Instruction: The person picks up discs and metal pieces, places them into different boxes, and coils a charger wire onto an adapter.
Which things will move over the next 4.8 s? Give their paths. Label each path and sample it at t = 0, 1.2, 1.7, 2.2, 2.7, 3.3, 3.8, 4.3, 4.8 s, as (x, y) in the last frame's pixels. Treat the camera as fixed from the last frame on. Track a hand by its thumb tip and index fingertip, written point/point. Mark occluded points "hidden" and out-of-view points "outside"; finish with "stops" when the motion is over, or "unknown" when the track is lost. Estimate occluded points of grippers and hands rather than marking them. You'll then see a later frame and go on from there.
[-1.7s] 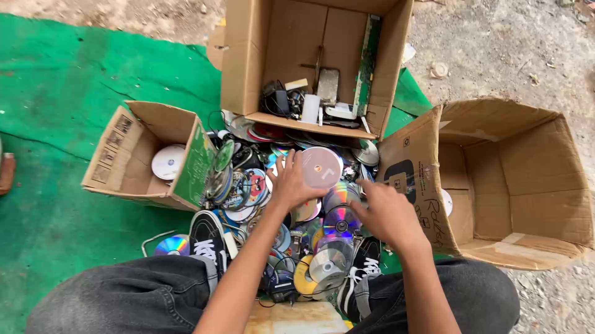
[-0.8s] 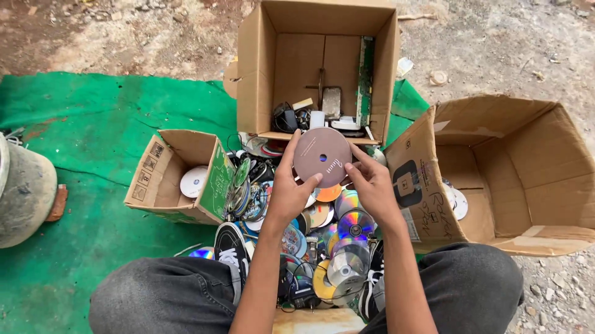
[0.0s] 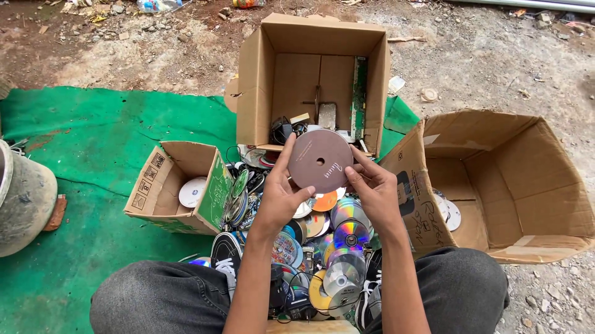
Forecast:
brown disc with white lettering: (321, 161) (431, 172) (463, 187) (434, 205) (437, 201) hidden hidden hidden hidden
left hand: (313, 188)/(291, 130) (423, 191)/(413, 145) (457, 216)/(458, 210) (456, 216)/(454, 214) (449, 212)/(452, 206) (342, 179)/(349, 172) (303, 198)/(305, 192) (315, 209)/(311, 201) (321, 205)/(309, 188)
right hand: (349, 170)/(355, 146) (423, 207)/(433, 139) (451, 203)/(470, 171) (422, 218)/(439, 190) (434, 189)/(437, 188) (353, 167)/(351, 150) (325, 186)/(319, 179) (334, 199)/(328, 193) (328, 206)/(346, 196)

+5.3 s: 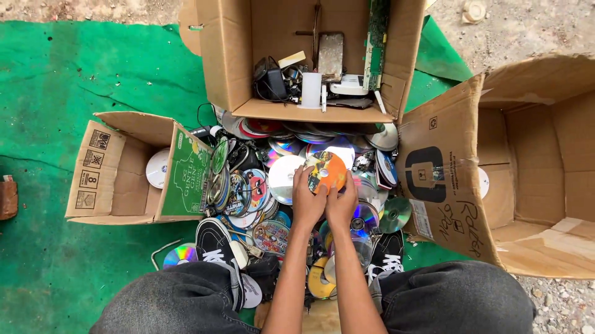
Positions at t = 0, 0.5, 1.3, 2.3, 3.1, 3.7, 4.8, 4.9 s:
orange and yellow printed disc: (325, 173) (320, 164) (309, 194) (166, 188) (176, 155) (171, 177) (163, 183) (163, 183)
left hand: (324, 187)/(314, 168) (298, 188)/(295, 168) (333, 271)/(279, 185) (183, 226)/(113, 189) (179, 170)/(139, 151) (135, 153)/(119, 146) (290, 220)/(288, 204) (290, 219)/(286, 199)
right hand: (335, 187)/(350, 170) (338, 182)/(352, 155) (337, 220)/(352, 179) (211, 213)/(198, 195) (146, 199)/(142, 196) (142, 205)/(145, 202) (339, 225)/(328, 212) (335, 220)/(324, 209)

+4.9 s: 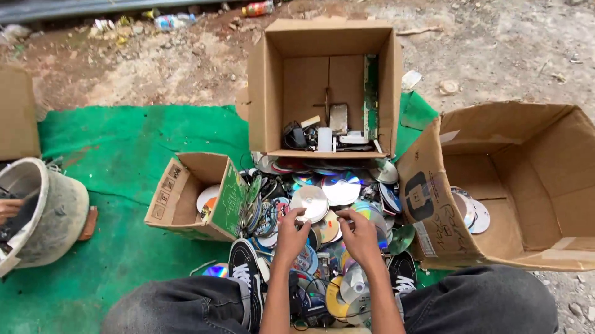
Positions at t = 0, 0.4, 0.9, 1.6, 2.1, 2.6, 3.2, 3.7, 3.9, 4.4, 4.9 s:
blue cartoon disc with silver back: (310, 204) (309, 204) (311, 208) (320, 196) (339, 192) (337, 192) (331, 206) (322, 195) (315, 194) (271, 196) (204, 181)
left hand: (309, 221)/(306, 209) (307, 215)/(291, 198) (306, 209)/(289, 197) (304, 200)/(297, 186) (310, 197)/(305, 183) (309, 201)/(305, 189) (300, 206)/(303, 190) (295, 200)/(291, 186) (289, 200)/(285, 187) (250, 203)/(246, 194) (204, 214)/(190, 209)
right hand: (343, 219)/(335, 212) (325, 218)/(321, 205) (315, 213)/(324, 197) (329, 211)/(336, 193) (355, 202)/(367, 188) (355, 204)/(369, 186) (351, 209)/(350, 208) (347, 209)/(352, 189) (295, 230)/(338, 174) (258, 223)/(265, 168) (204, 206)/(191, 162)

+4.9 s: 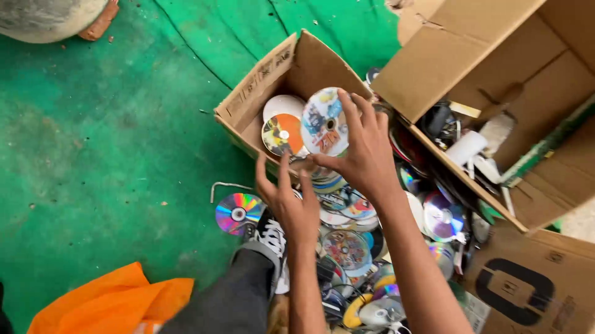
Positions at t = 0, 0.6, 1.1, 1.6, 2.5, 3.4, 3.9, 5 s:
blue cartoon disc with silver back: (329, 123) (287, 119) stops
U-shaped metal rod: hidden hidden hidden hidden hidden (436, 179) (563, 306) outside
left hand: (302, 171)/(289, 152) (300, 172)/(294, 155) (329, 185)/(321, 165) (435, 248)/(441, 234) (317, 181)/(318, 167) (427, 194)/(425, 190) (547, 291)/(546, 288) outside
right hand: (311, 162)/(340, 90) (278, 148)/(286, 93) (341, 145)/(335, 133) (462, 299)/(455, 277) (403, 261)/(397, 250) (441, 260)/(438, 251) (533, 331)/(557, 312) outside

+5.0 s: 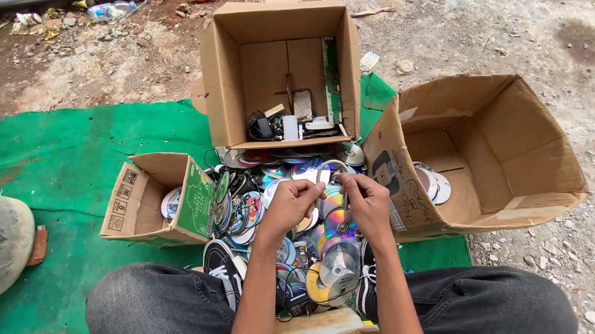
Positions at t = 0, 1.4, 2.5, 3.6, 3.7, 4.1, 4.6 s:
U-shaped metal rod: (332, 165) (298, 128) (271, 107) stops
left hand: (324, 182)/(326, 198) (283, 147)/(287, 143) (270, 130)/(260, 112) (294, 227)/(306, 222) (294, 229)/(304, 225) (296, 235)/(304, 229) (291, 236)/(291, 225)
right hand: (345, 172)/(336, 182) (304, 138)/(305, 128) (272, 126)/(275, 115) (302, 226)/(296, 221) (300, 229)/(293, 226) (301, 234)/(296, 229) (302, 236)/(297, 231)

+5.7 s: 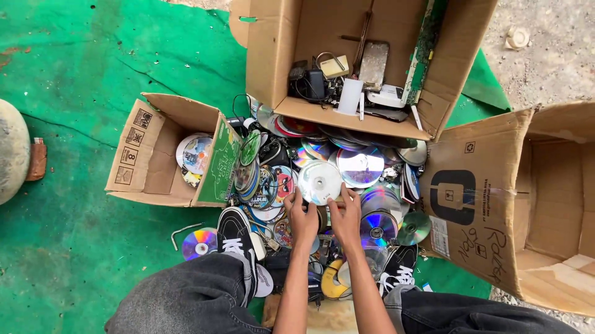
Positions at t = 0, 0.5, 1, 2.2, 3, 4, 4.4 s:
silver-white disc with small black text: (320, 182) (332, 183) (357, 200) (380, 225) (403, 232) (559, 233) (576, 192)
left hand: (312, 206)/(297, 190) (316, 206)/(301, 181) (325, 213)/(314, 183) (342, 233)/(340, 197) (375, 273)/(351, 199) (444, 286)/(423, 194) (511, 255)/(514, 228)
right hand: (331, 200)/(344, 184) (351, 207)/(362, 190) (346, 262)/(398, 189) (357, 292)/(414, 191) (389, 279)/(427, 218) (506, 289)/outside (548, 214)/outside

